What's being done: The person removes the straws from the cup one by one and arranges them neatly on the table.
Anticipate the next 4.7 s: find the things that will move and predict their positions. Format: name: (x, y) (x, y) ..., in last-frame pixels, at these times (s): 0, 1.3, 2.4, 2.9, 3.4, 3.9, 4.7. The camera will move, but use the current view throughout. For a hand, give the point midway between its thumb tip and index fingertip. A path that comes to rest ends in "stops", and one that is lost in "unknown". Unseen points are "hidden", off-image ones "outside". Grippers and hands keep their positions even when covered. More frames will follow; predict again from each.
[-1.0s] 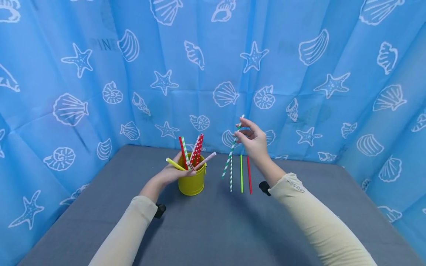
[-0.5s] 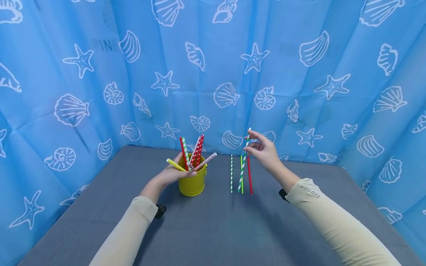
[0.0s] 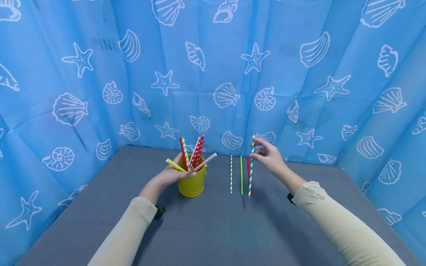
dark green and white striped straw: (252, 167) (257, 175) stops
right hand: (255, 147) (260, 159) (257, 172) (255, 176) (257, 176) stops

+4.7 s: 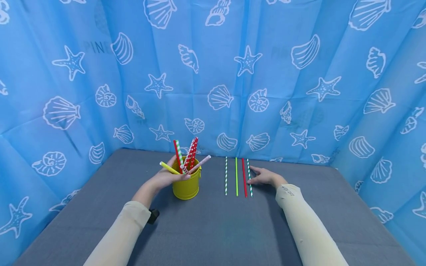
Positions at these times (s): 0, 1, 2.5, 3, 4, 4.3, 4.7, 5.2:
right hand: (253, 175) (255, 172) (195, 136) (185, 139) (180, 150) (175, 152) (174, 153) (183, 150)

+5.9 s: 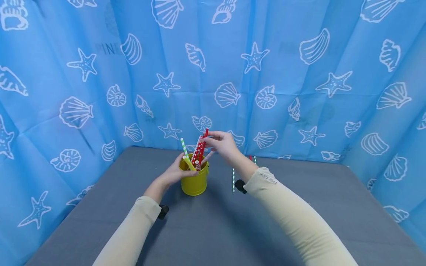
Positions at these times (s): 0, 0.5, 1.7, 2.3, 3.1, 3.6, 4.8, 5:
solid red straw: (202, 148) (216, 142) (257, 162) (262, 164) (268, 167) (267, 174) (266, 178) (265, 178)
right hand: (208, 136) (226, 124) (259, 141) (265, 149) (272, 155) (269, 162) (269, 177) (269, 177)

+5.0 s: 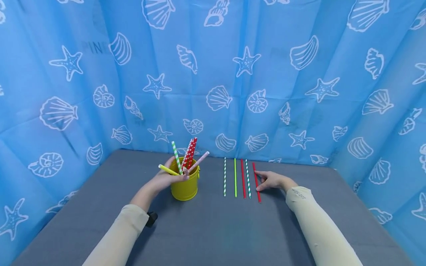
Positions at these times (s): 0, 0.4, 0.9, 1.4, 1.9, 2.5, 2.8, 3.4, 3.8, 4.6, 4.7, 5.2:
white patterned straw: (188, 153) (188, 153) (188, 153) (188, 153) (188, 153) (188, 153) (188, 153) (188, 153) (187, 152) (179, 153) stops
right hand: (260, 180) (259, 178) (258, 178) (257, 177) (259, 175) (253, 151) (235, 146) (194, 152) (189, 150) (181, 146) stops

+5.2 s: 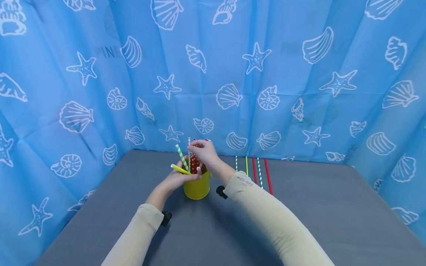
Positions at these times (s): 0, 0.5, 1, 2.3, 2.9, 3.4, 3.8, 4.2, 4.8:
white patterned straw: (190, 154) (202, 153) (219, 149) (260, 166) (269, 168) (276, 174) (276, 176) (276, 178) (276, 181)
right hand: (193, 147) (208, 145) (230, 138) (267, 144) (276, 149) (279, 154) (278, 157) (277, 162) (276, 168)

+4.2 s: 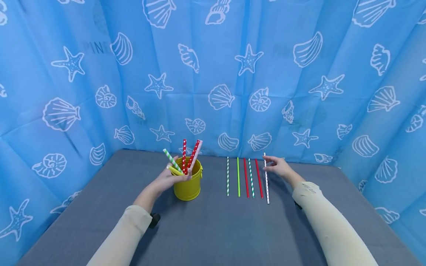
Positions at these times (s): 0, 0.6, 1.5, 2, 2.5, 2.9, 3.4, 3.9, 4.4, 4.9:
right hand: (268, 163) (266, 169) (269, 183) (269, 182) (270, 180) (272, 179) (265, 173) (228, 168) (195, 170) (193, 168)

